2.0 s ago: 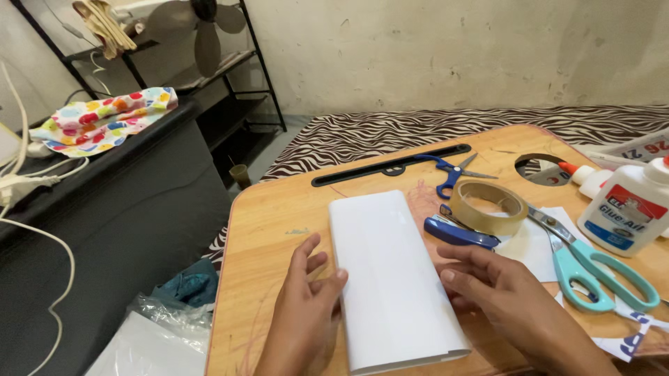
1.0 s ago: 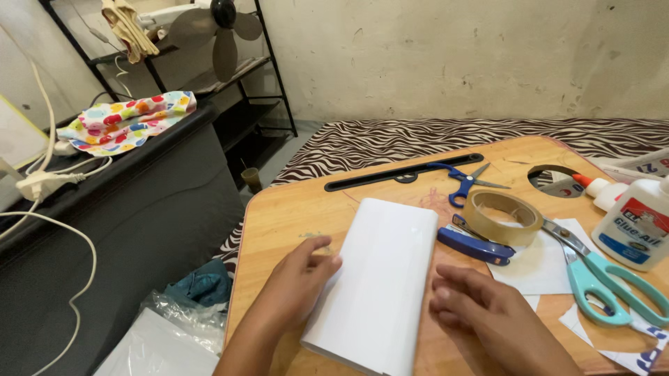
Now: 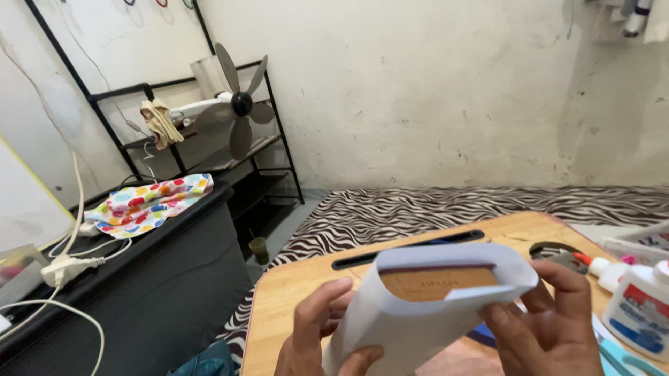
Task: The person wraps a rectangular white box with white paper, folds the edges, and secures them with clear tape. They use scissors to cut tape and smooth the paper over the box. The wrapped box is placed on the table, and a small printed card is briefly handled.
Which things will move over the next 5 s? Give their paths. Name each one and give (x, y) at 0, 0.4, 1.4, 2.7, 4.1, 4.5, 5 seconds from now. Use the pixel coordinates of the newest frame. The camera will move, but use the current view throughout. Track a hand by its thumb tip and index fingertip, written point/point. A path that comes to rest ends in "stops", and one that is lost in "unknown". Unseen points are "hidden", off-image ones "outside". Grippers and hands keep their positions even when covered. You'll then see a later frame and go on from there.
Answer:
white paper-wrapped box: (418, 319) (420, 314) (405, 350) (405, 340) (418, 348) (422, 352) (418, 354)
left hand: (374, 347)/(340, 280) (373, 346)/(336, 297) (383, 373)/(343, 325) (353, 284)/(348, 291) (356, 294)/(356, 292) (365, 288)/(375, 304) (366, 288)/(370, 309)
right hand: (495, 308)/(528, 263) (497, 314)/(510, 264) (407, 294)/(413, 302) (420, 275)/(417, 274) (413, 276)/(416, 259) (421, 278)/(422, 262) (418, 292)/(420, 292)

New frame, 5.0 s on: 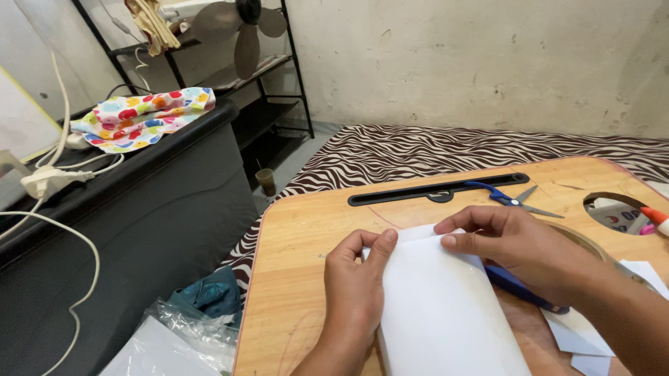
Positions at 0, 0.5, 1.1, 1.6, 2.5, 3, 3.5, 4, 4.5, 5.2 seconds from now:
white paper-wrapped box: (444, 308) (445, 304) (445, 307) (443, 305) (446, 312) (404, 295) (362, 270) (392, 280) (400, 292) (397, 281)
left hand: (392, 233)/(394, 256) (394, 231)/(399, 251) (389, 249)/(389, 255) (385, 245)/(386, 254) (390, 251)/(395, 255) (323, 240)/(333, 244) (293, 311)/(284, 308) outside/(419, 372) (359, 357)/(375, 332) (383, 365)/(383, 350)
right hand: (449, 242)/(449, 243) (450, 234)/(448, 243) (455, 237)/(452, 243) (447, 231)/(441, 216) (449, 233)/(434, 237) (406, 210)/(394, 199) (352, 356)/(337, 306) (453, 320)/(436, 304) outside/(448, 360) (464, 373)/(456, 351)

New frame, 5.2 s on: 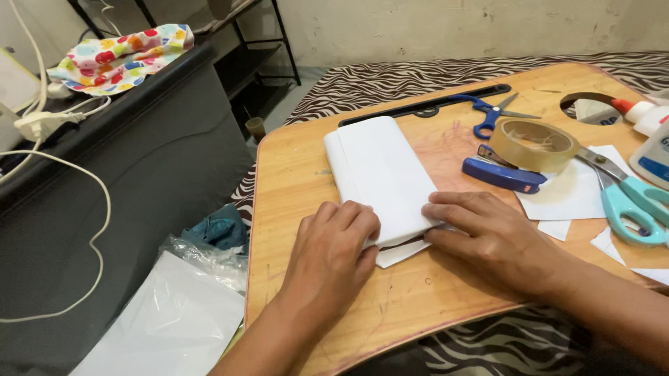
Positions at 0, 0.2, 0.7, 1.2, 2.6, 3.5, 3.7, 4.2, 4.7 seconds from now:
white paper-wrapped box: (382, 183) (380, 181) (378, 180) (377, 181) (386, 185) (392, 152) (390, 147) (389, 141) (385, 140)
roll of tape: (533, 144) (533, 144) (533, 144) (533, 144) (529, 146) (544, 138) (558, 114) stops
piece of clear tape: hidden hidden hidden hidden hidden hidden (542, 121) (440, 137) (431, 138)
left hand: (372, 250)/(371, 236) (389, 259)/(378, 232) (384, 248)/(379, 234) (389, 250)/(389, 224) (385, 247)/(383, 218) (379, 180)/(374, 163) (376, 170)/(370, 153) (373, 160)/(368, 145) (371, 155)/(368, 143)
right hand: (442, 254)/(435, 236) (440, 247)/(438, 231) (435, 248)/(448, 231) (437, 247)/(431, 221) (525, 143)/(535, 151) (540, 141)/(546, 145) (544, 119)/(548, 124) (439, 138)/(448, 133) (434, 138)/(439, 130)

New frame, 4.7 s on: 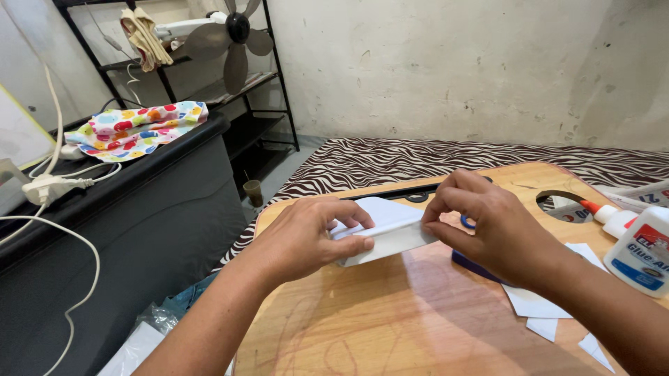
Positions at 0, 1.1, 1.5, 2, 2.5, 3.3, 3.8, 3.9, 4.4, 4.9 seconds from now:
right hand: (429, 230)/(433, 223) (432, 213)/(440, 216) (437, 219)/(445, 218) (429, 232)/(435, 220) (426, 226)/(435, 218) (420, 221)/(434, 222) (425, 216)/(433, 224) (427, 216)/(432, 224) (419, 215)/(428, 221) (504, 199)/(503, 200)

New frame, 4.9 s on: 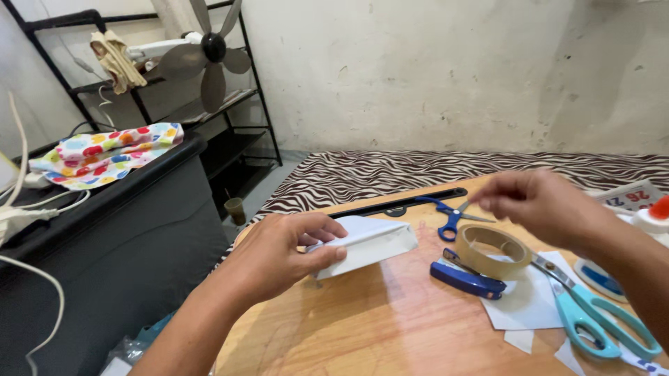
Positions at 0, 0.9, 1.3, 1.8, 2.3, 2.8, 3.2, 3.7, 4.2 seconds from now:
piece of clear tape: hidden hidden (429, 221) (362, 240) (352, 206) (354, 210) (364, 211) (374, 202) (384, 224)
left hand: (344, 254)/(341, 235) (345, 250)/(336, 241) (346, 246)/(337, 237) (346, 247)/(338, 238) (334, 255)/(311, 227) (330, 248)/(324, 237) (355, 268)/(340, 223) (346, 243)/(355, 228) (349, 250)/(359, 235)
right hand: (477, 206)/(477, 207) (473, 233)/(482, 233) (435, 219)/(447, 217) (364, 253)/(367, 227) (378, 257)/(364, 198) (378, 259)/(369, 199) (382, 260)/(375, 198) (401, 249)/(386, 198) (397, 229)/(400, 224)

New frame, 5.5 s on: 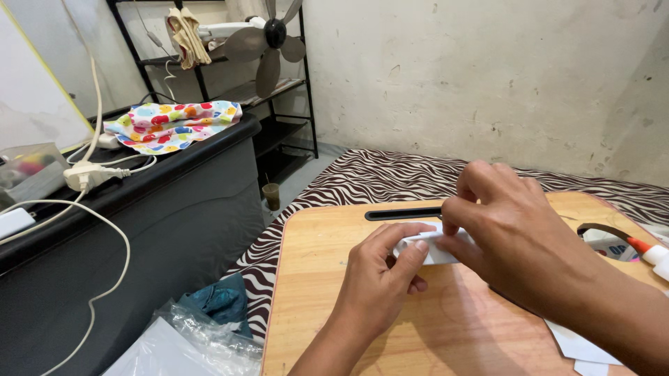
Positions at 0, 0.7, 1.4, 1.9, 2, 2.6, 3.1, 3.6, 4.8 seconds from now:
white paper-wrapped box: (431, 243) (422, 273) (421, 280) (416, 274) (416, 274) (415, 276) (425, 286) (423, 269) (405, 262)
piece of clear tape: (437, 238) (429, 294) (422, 346) (417, 343) (417, 343) hidden hidden hidden hidden
left hand: (424, 243)/(431, 232) (397, 344)/(416, 324) (421, 361)/(408, 348) (410, 348)/(401, 348) (411, 348)/(401, 346) (402, 352)/(394, 313) (425, 354)/(395, 263) (416, 351)/(394, 268) (370, 253)/(354, 214)
right hand: (441, 249)/(456, 235) (428, 350)/(433, 339) (423, 355)/(430, 341) (420, 343)/(437, 335) (419, 342)/(435, 336) (418, 352)/(416, 318) (452, 373)/(469, 337) (458, 352)/(477, 322) (441, 301)/(466, 243)

